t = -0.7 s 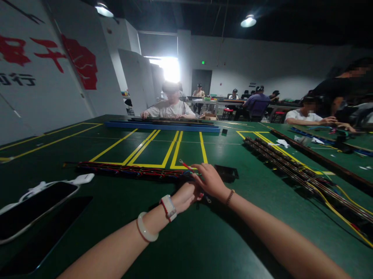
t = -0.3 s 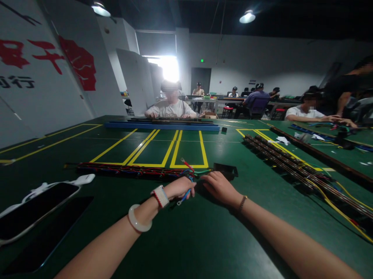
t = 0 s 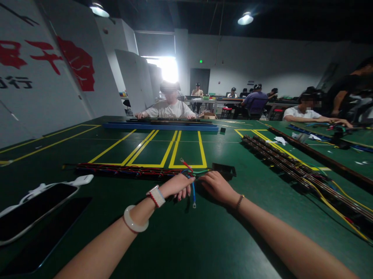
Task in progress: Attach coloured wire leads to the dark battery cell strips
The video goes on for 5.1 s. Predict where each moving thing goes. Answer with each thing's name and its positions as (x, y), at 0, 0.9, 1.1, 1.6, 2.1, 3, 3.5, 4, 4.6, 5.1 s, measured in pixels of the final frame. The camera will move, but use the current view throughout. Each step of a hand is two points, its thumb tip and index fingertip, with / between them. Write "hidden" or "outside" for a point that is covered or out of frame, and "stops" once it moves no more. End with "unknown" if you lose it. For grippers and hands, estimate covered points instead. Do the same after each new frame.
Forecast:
dark battery strip with red, blue and green leads: (136, 170) (138, 170) (139, 171) (148, 163) (162, 148) (164, 144) stops
left hand: (195, 178)/(189, 195) (178, 174)/(180, 171) (180, 174)/(181, 171) (179, 174)/(181, 163) (178, 175)/(181, 164) (181, 178)/(185, 175) (201, 212)/(207, 205) (204, 206)/(207, 201) (196, 184)/(199, 187) (195, 184)/(199, 188)
right hand: (204, 184)/(200, 180) (191, 184)/(197, 175) (193, 180)/(197, 174) (201, 158)/(208, 159) (206, 143)/(210, 144) (192, 165)/(186, 160) (183, 253)/(169, 234) (209, 199)/(204, 183) (279, 170)/(289, 168) (280, 168)/(289, 171)

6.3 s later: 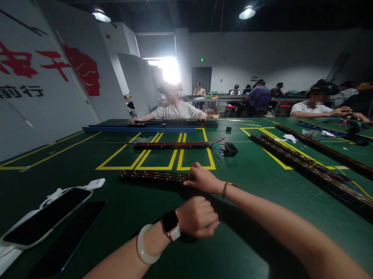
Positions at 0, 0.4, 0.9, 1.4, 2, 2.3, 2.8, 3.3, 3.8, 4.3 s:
dark battery strip with yellow leads: (166, 178) (156, 181) stops
left hand: (216, 224)/(212, 223) (216, 223)/(211, 224) (226, 225)/(218, 228) (231, 221)/(226, 231) (210, 187)/(215, 190) (210, 187)/(216, 192) (211, 187)/(214, 195) (214, 191)/(218, 194) (210, 194)/(209, 206) (207, 196)/(203, 205)
right hand: (185, 185)/(189, 178) (184, 182)/(185, 172) (215, 191)/(213, 187) (215, 190)/(214, 188) (215, 198)/(210, 195) (215, 198)/(213, 196) (218, 178)/(211, 176) (220, 180)/(212, 175) (219, 182)/(210, 180) (219, 182)/(210, 181)

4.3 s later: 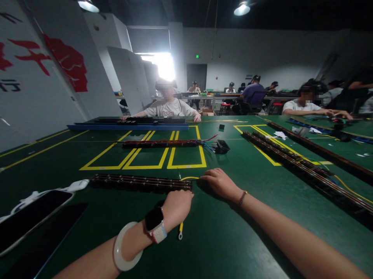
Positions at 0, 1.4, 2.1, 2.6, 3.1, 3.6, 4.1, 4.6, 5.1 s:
left hand: (196, 194)/(191, 204) (204, 190)/(212, 194) (198, 187)/(201, 191) (198, 186)/(202, 191) (201, 189)/(205, 192) (201, 191)/(203, 195) (196, 195)/(190, 207) (196, 198)/(191, 205) (173, 189)/(167, 187)
right hand: (209, 181)/(200, 179) (205, 187)/(203, 187) (201, 201)/(200, 199) (206, 200)/(203, 199) (210, 184)/(208, 184) (207, 181)/(200, 176) (207, 181)/(199, 175) (206, 180)/(199, 175) (196, 185)/(190, 180)

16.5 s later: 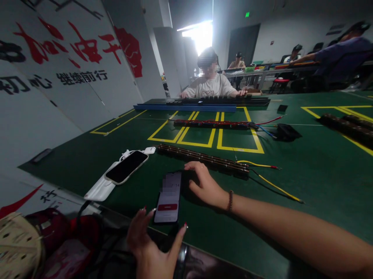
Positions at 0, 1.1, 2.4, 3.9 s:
dark battery strip with yellow leads: (201, 160) (204, 160) (226, 130) (224, 132)
dark blue smartphone: (169, 198) (146, 184) stops
left hand: (177, 225)/(153, 213) (150, 194)/(129, 178) (221, 211)/(219, 197) (223, 211)/(221, 198)
right hand: (193, 183)/(185, 171) (245, 177)/(246, 161) (262, 135)/(263, 126) unknown

